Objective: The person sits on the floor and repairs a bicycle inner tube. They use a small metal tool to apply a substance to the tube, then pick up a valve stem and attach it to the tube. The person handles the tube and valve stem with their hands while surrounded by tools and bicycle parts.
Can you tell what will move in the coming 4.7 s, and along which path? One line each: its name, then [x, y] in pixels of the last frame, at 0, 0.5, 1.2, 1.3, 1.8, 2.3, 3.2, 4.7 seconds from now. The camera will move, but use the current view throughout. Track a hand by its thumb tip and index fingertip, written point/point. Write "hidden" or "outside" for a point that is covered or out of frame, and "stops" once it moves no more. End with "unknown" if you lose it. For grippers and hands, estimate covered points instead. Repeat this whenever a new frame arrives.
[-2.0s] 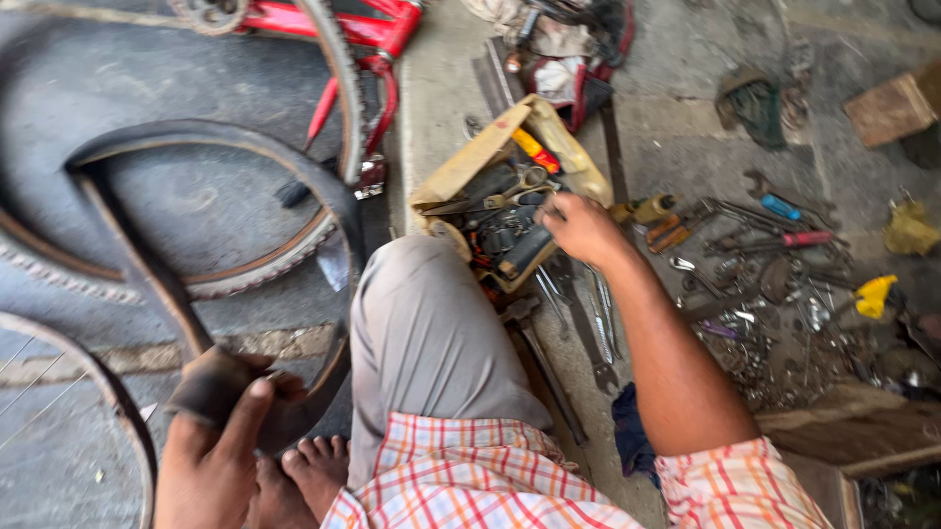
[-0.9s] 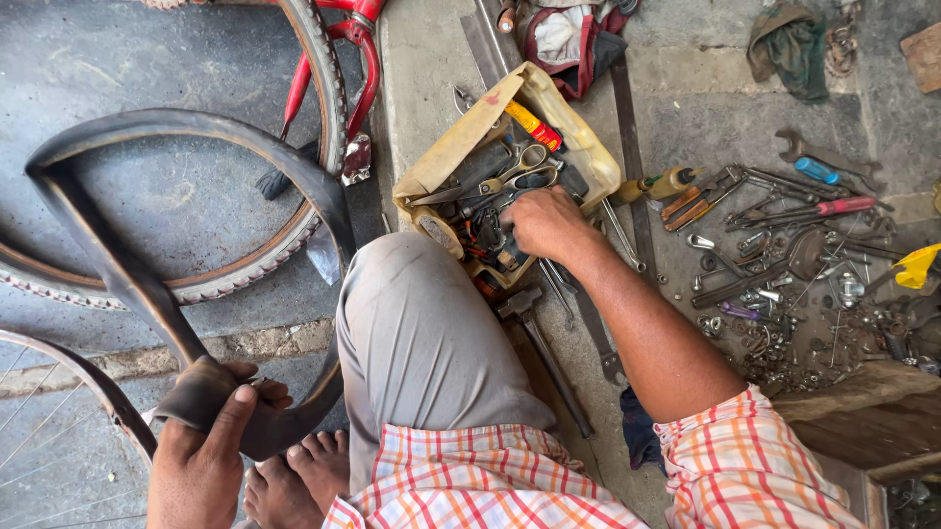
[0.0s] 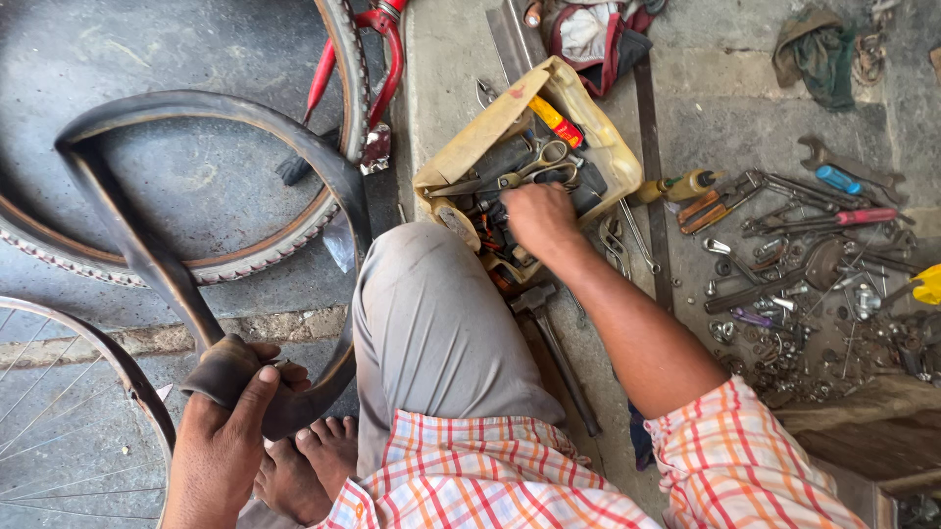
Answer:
yellowish plastic tool box: [526, 169] [526, 169] [526, 169] [526, 169] [526, 169] [526, 169] [529, 172] [524, 191]
brass-handled scissors: [507, 179] [507, 178] [510, 175] [510, 175] [510, 175] [498, 176] [523, 162] [523, 162]
right hand: [520, 208]/[514, 207] [539, 160]/[538, 154] [578, 197]/[566, 190] [569, 197]/[566, 190] [554, 201]/[555, 188] [507, 174]/[505, 140] [589, 219]/[595, 218] [565, 159]/[556, 145]

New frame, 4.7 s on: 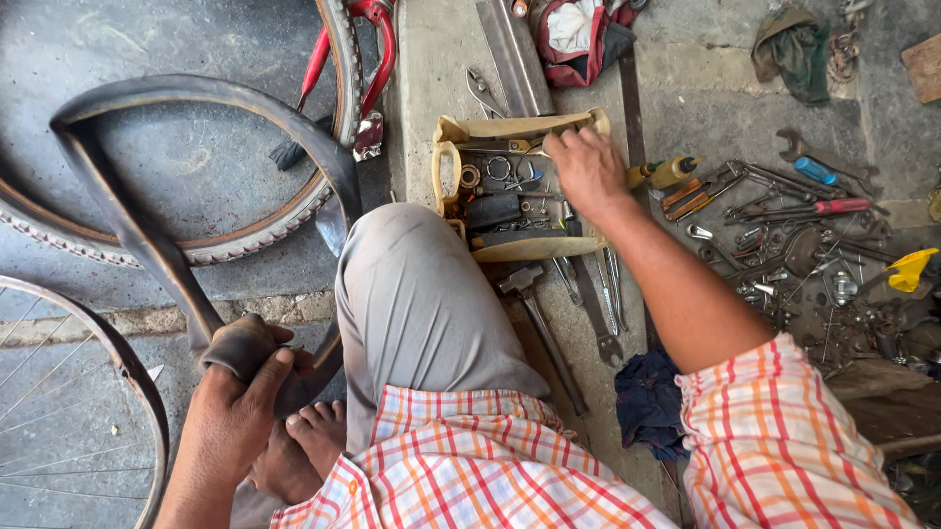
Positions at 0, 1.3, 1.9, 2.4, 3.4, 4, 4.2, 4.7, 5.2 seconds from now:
left hand: [283, 355]/[288, 343] [282, 353]/[290, 344] [279, 353]/[287, 345] [278, 356]/[287, 348] [283, 355]/[290, 348] [286, 356]/[292, 344] [287, 357]/[293, 345] [296, 358]/[304, 352] [257, 372]/[235, 372]
right hand: [561, 157]/[553, 143] [582, 193]/[583, 193] [553, 183]/[533, 182] [550, 189]/[545, 191] [553, 184]/[539, 181] [557, 204]/[555, 201] [555, 180]/[556, 175] [532, 195]/[535, 176] [528, 177]/[535, 153]

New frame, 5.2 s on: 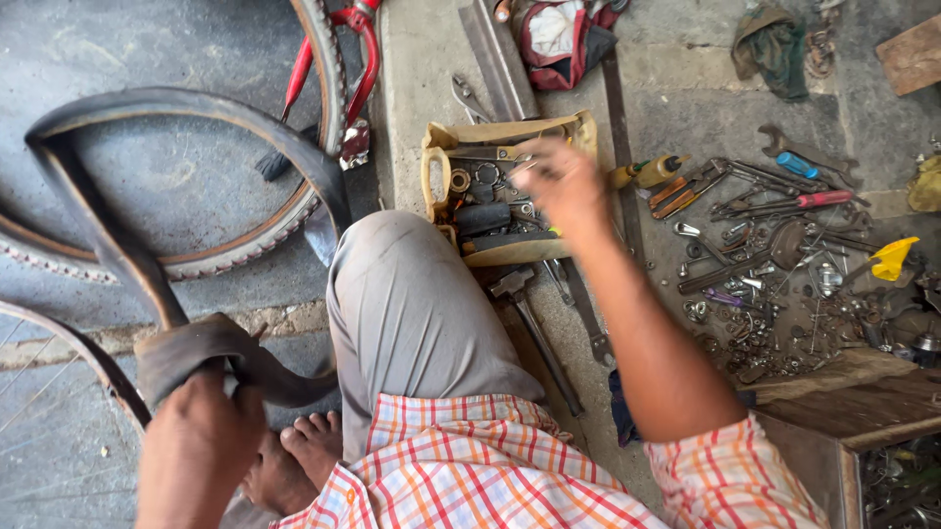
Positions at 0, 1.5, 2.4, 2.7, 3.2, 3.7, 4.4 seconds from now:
small metal valve stem: hidden [309, 358] [291, 364] [286, 373] [286, 374] [295, 377] [299, 373]
left hand: [248, 386]/[226, 387] [298, 377]/[303, 385] [284, 369]/[291, 387] [276, 378]/[286, 393] [277, 379]/[287, 389] [292, 379]/[290, 393] [294, 375]/[290, 388]
right hand: [516, 179]/[522, 155] [412, 296]/[404, 284] [507, 229]/[494, 224] [528, 222]/[509, 221] [540, 207]/[531, 200] [512, 218]/[511, 208] [516, 212]/[509, 200]

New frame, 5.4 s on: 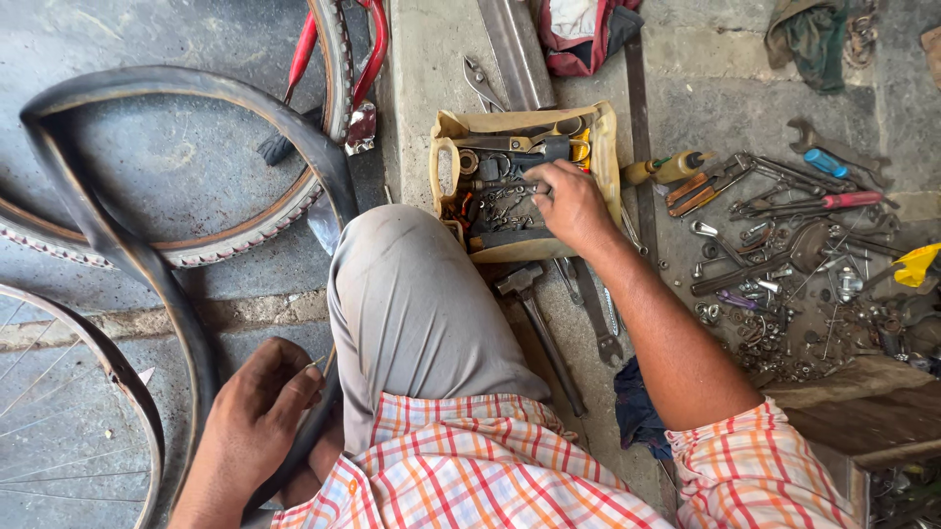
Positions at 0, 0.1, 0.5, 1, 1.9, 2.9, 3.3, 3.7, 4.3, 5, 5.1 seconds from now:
black bicycle inner tube: [197, 81] [196, 85] [166, 59] stops
brass-handled scissors: [519, 143] [519, 143] [519, 143] [519, 143] [516, 137] [343, 374] [316, 405] [353, 392] [362, 386] [555, 208] [564, 189]
small metal valve stem: [316, 363] [321, 360] [345, 363] [377, 363] [326, 341] hidden hidden [208, 437] [222, 398] [235, 362] [243, 352]
left hand: [311, 372]/[306, 380] [312, 369]/[312, 379] [334, 369]/[349, 362] [367, 369]/[376, 372] [321, 349]/[332, 357] [245, 342]/[255, 347] [205, 392]/[221, 384] [185, 441]/[210, 431] [227, 430]/[244, 432] [227, 379]/[241, 371] [230, 367]/[247, 360]
right hand: [536, 198]/[529, 179] [536, 192]/[534, 178] [531, 193]/[532, 188] [414, 302]/[418, 301] [554, 138]/[556, 125] [420, 401]/[384, 354] [373, 470]/[374, 417] [381, 472]/[369, 370] [384, 445]/[383, 370] [564, 265]/[562, 237] [576, 243]/[584, 209]

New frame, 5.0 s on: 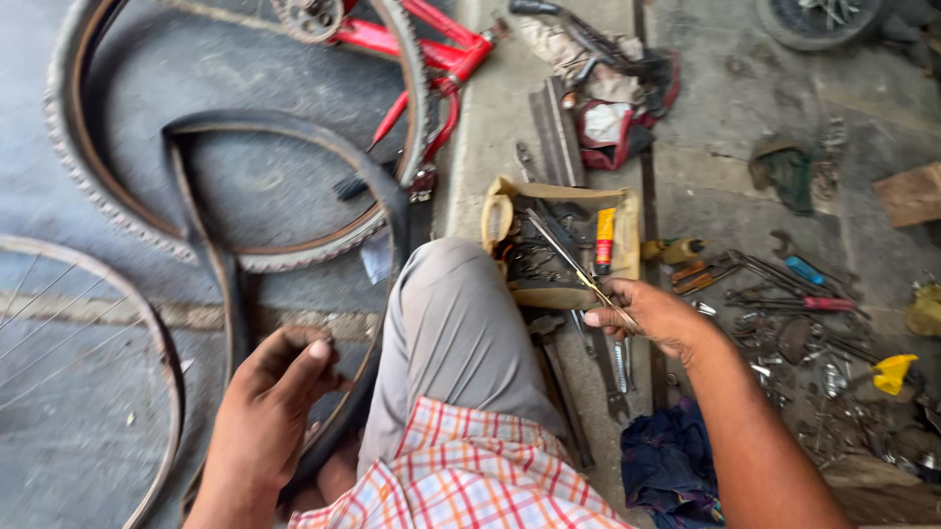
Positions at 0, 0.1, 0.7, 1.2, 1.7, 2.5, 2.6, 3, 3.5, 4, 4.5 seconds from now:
brass-handled scissors: [582, 275] [588, 266] [568, 261] stops
small metal valve stem: [326, 335] [328, 334] [396, 363] [340, 362] [310, 382] [356, 385] [358, 385] [355, 388] [359, 387] [362, 390] [380, 380]
left hand: [319, 346]/[327, 346] [318, 342]/[328, 342] [384, 360]/[375, 343] [336, 375]/[341, 342] [289, 373]/[309, 364] [341, 400]/[340, 394] [341, 404]/[339, 402] [342, 406]/[336, 405] [346, 404]/[337, 406] [355, 403]/[344, 412] [377, 394]/[375, 387]
right hand: [588, 319]/[585, 302] [597, 309]/[602, 286] [452, 354]/[450, 330] [414, 406]/[412, 391] [464, 488]/[459, 472] [394, 378]/[390, 362] [391, 376]/[387, 365] [382, 382]/[380, 373] [383, 383]/[380, 369] [380, 392]/[380, 381] [379, 378]/[392, 370]

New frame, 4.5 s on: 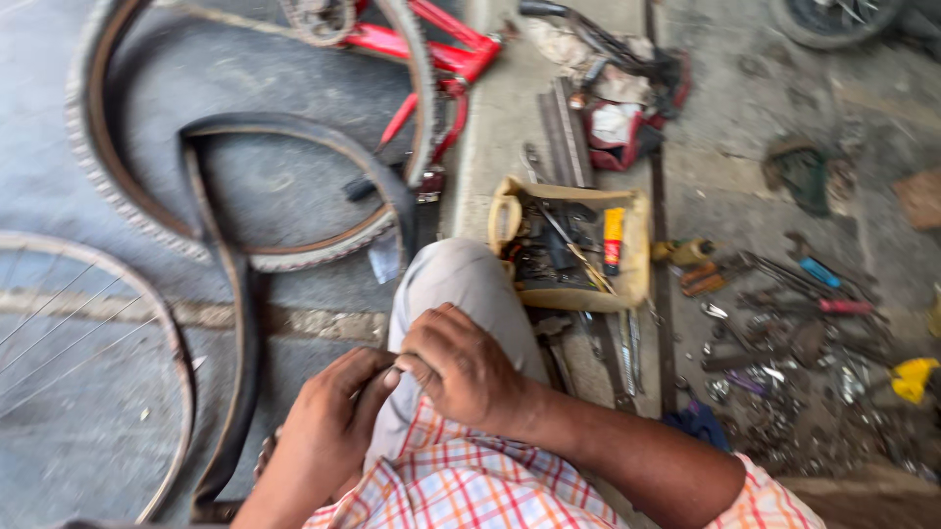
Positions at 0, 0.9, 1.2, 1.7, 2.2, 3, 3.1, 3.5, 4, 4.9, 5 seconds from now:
black bicycle inner tube: [304, 128] [304, 128] [304, 128] [304, 128] [304, 128] [304, 128] [304, 128] [304, 128] [304, 128] [289, 138] [286, 136]
small metal valve stem: [397, 363] [429, 377] [448, 401] [446, 403] [443, 404] [450, 402] [451, 401] [454, 400] [436, 406] [412, 414] [411, 409]
left hand: [394, 376]/[391, 371] [421, 391]/[415, 394] [439, 410]/[424, 418] [424, 416]/[426, 399] [437, 406]/[415, 438] [444, 425]/[438, 409] [427, 418]/[441, 399] [458, 402]/[444, 440] [432, 443]/[443, 417] [245, 480]/[227, 495] [236, 464]/[225, 484]
right hand: [396, 360]/[409, 353] [451, 392]/[446, 374] [462, 403]/[459, 380] [458, 383]/[460, 414] [461, 406]/[455, 381] [477, 387]/[482, 420] [480, 396]/[472, 401] [477, 404]/[471, 373] [466, 405]/[467, 421] [386, 429]/[373, 420] [385, 421]/[373, 412]

